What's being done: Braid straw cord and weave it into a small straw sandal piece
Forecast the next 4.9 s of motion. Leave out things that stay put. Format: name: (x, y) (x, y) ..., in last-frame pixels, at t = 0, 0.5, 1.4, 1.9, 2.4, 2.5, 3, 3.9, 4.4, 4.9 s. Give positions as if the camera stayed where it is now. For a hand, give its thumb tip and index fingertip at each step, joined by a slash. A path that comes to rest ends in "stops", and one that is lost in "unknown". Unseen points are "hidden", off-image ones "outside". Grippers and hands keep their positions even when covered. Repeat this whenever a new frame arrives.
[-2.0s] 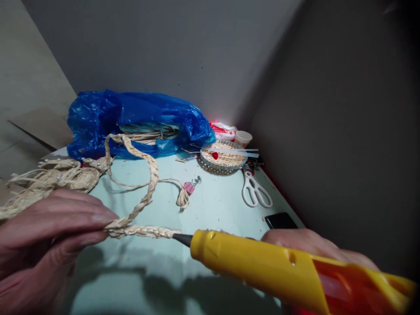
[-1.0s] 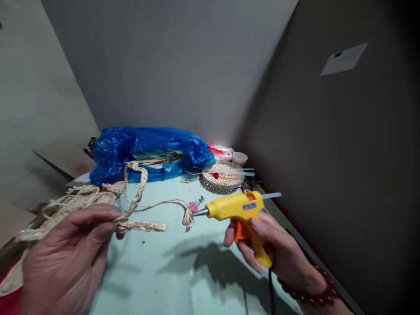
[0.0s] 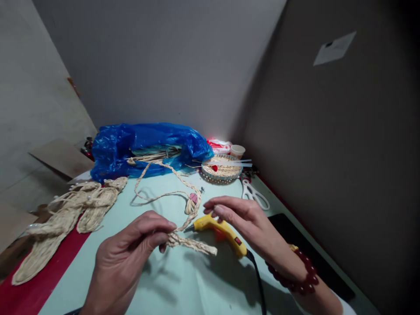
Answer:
woven straw sandal sole with braided cord: (187, 242) (198, 244) (197, 243) (191, 237) (193, 241) (194, 244) (195, 245) (193, 256) (196, 260) (193, 260)
left hand: (168, 227)/(174, 227) (177, 234)/(183, 236) (181, 233)/(184, 235) (182, 228)/(183, 226) (182, 233)/(185, 235) (185, 238)/(187, 240) (185, 241)/(188, 247) (200, 259)/(207, 249) (192, 261)/(203, 257) (185, 266)/(198, 261)
right hand: (212, 206)/(205, 211) (214, 228)/(211, 233) (214, 235)/(214, 225) (208, 265)/(209, 216) (213, 248)/(215, 213) (213, 249)/(215, 214) (214, 252)/(217, 213) (208, 259)/(212, 221) (213, 246)/(212, 212) (210, 242)/(217, 221)

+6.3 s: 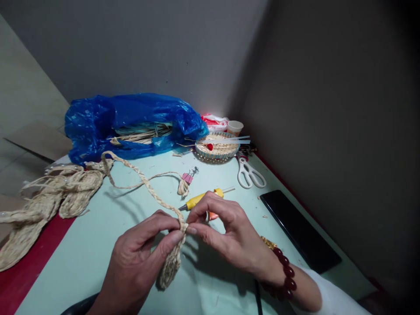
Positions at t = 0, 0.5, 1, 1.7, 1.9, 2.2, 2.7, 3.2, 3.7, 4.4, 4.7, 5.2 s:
woven straw sandal sole with braided cord: (172, 260) (171, 265) (188, 256) (190, 253) (194, 246) (191, 254) (188, 252) (183, 240) (184, 243) (179, 256) (180, 262) (169, 252)
left hand: (181, 229)/(186, 232) (185, 224)/(188, 233) (193, 230)/(194, 237) (187, 223)/(196, 221) (164, 206)/(168, 204) (169, 214)/(167, 230) (181, 224)/(175, 246) (187, 234)/(197, 235) (170, 211)/(180, 199) (182, 215)/(183, 241) (194, 232)/(193, 240) (177, 217)/(176, 218)
right hand: (182, 230)/(189, 231) (185, 222)/(193, 225) (193, 212)/(201, 215) (196, 208)/(202, 211) (197, 201)/(205, 207) (197, 203)/(203, 208) (195, 205)/(201, 209) (194, 209)/(202, 213) (197, 203)/(202, 207) (195, 206)/(199, 210) (196, 203)/(189, 217) (176, 242)/(175, 250)

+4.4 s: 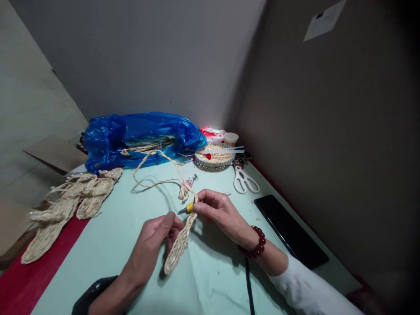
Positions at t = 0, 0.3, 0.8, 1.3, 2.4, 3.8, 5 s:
yellow hot glue gun: (190, 207) (190, 207) (190, 207) (206, 205) (201, 213) (209, 207) (220, 183)
woven straw sandal sole with braided cord: (179, 245) (180, 250) (171, 241) (175, 235) (208, 282) (159, 225) (169, 224)
left hand: (182, 212)/(182, 235) (191, 227)/(191, 235) (178, 213)/(177, 215) (178, 211)/(180, 215) (205, 305)/(204, 282) (162, 199)/(162, 197) (176, 209)/(177, 206)
right hand: (192, 204)/(196, 209) (193, 202)/(188, 214) (176, 230)/(175, 240) (207, 198)/(206, 201) (192, 195)/(187, 194) (214, 215)/(217, 212) (206, 199)/(212, 201)

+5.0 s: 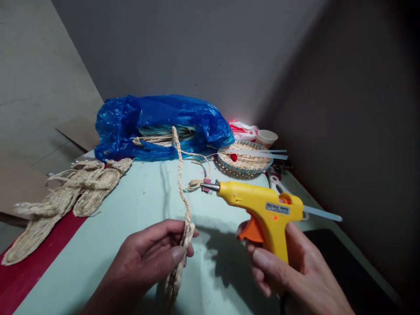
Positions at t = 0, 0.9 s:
yellow hot glue gun: (266, 210) (234, 234)
woven straw sandal sole with braided cord: (178, 267) outside
left hand: (191, 242)/(192, 232) (228, 296)/(226, 278)
right hand: (246, 243)/(248, 235) (227, 284)/(232, 247)

